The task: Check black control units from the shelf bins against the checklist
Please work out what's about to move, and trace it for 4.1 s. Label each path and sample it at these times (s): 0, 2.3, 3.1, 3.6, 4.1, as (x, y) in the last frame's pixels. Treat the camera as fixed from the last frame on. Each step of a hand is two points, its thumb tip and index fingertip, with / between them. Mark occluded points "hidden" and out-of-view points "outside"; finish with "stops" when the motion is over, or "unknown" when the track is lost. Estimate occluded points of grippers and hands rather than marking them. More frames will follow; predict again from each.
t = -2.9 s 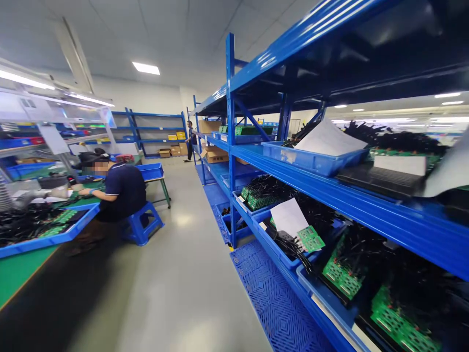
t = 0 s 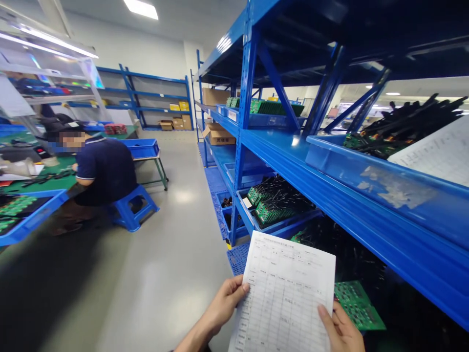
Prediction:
white paper checklist: (286, 298) (248, 281) (254, 255) (255, 253) (232, 297)
black control unit with cables: hidden (211, 291) (225, 295) (227, 292) (200, 285)
left hand: (252, 282)/(261, 288) (211, 300)/(213, 288) (227, 299)/(233, 286) (228, 294)/(229, 281) (201, 275)/(208, 280)

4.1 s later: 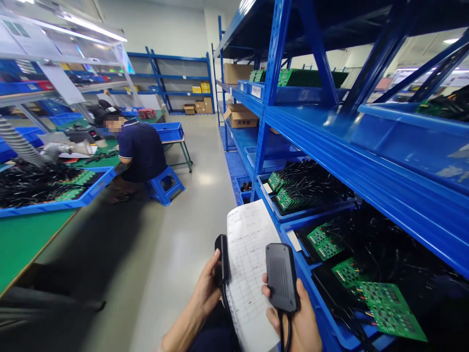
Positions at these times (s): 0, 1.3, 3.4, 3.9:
white paper checklist: (251, 274) (247, 232) hidden (253, 239)
black control unit with cables: (221, 259) (245, 268) hidden (251, 265)
black control unit with cables: (281, 277) (259, 264) hidden (261, 267)
black control unit with cables: hidden hidden (329, 271) (274, 268)
left hand: (222, 250)/(229, 256) (239, 251)/(254, 256) unknown
right hand: (297, 276)/(269, 270) (250, 281)/(259, 259) (334, 291)/(334, 266) (270, 288)/(279, 262)

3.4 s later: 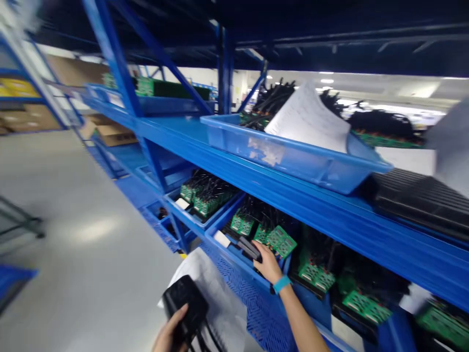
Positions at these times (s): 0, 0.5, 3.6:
white paper checklist: hidden (165, 278) (152, 341)
black control unit with cables: hidden (170, 310) (239, 239)
black control unit with cables: hidden (184, 300) (244, 236)
black control unit with cables: (249, 248) (200, 288) (252, 230)
right hand: (256, 261)/(250, 242) (200, 313)/(205, 277) (250, 235)/(243, 247)

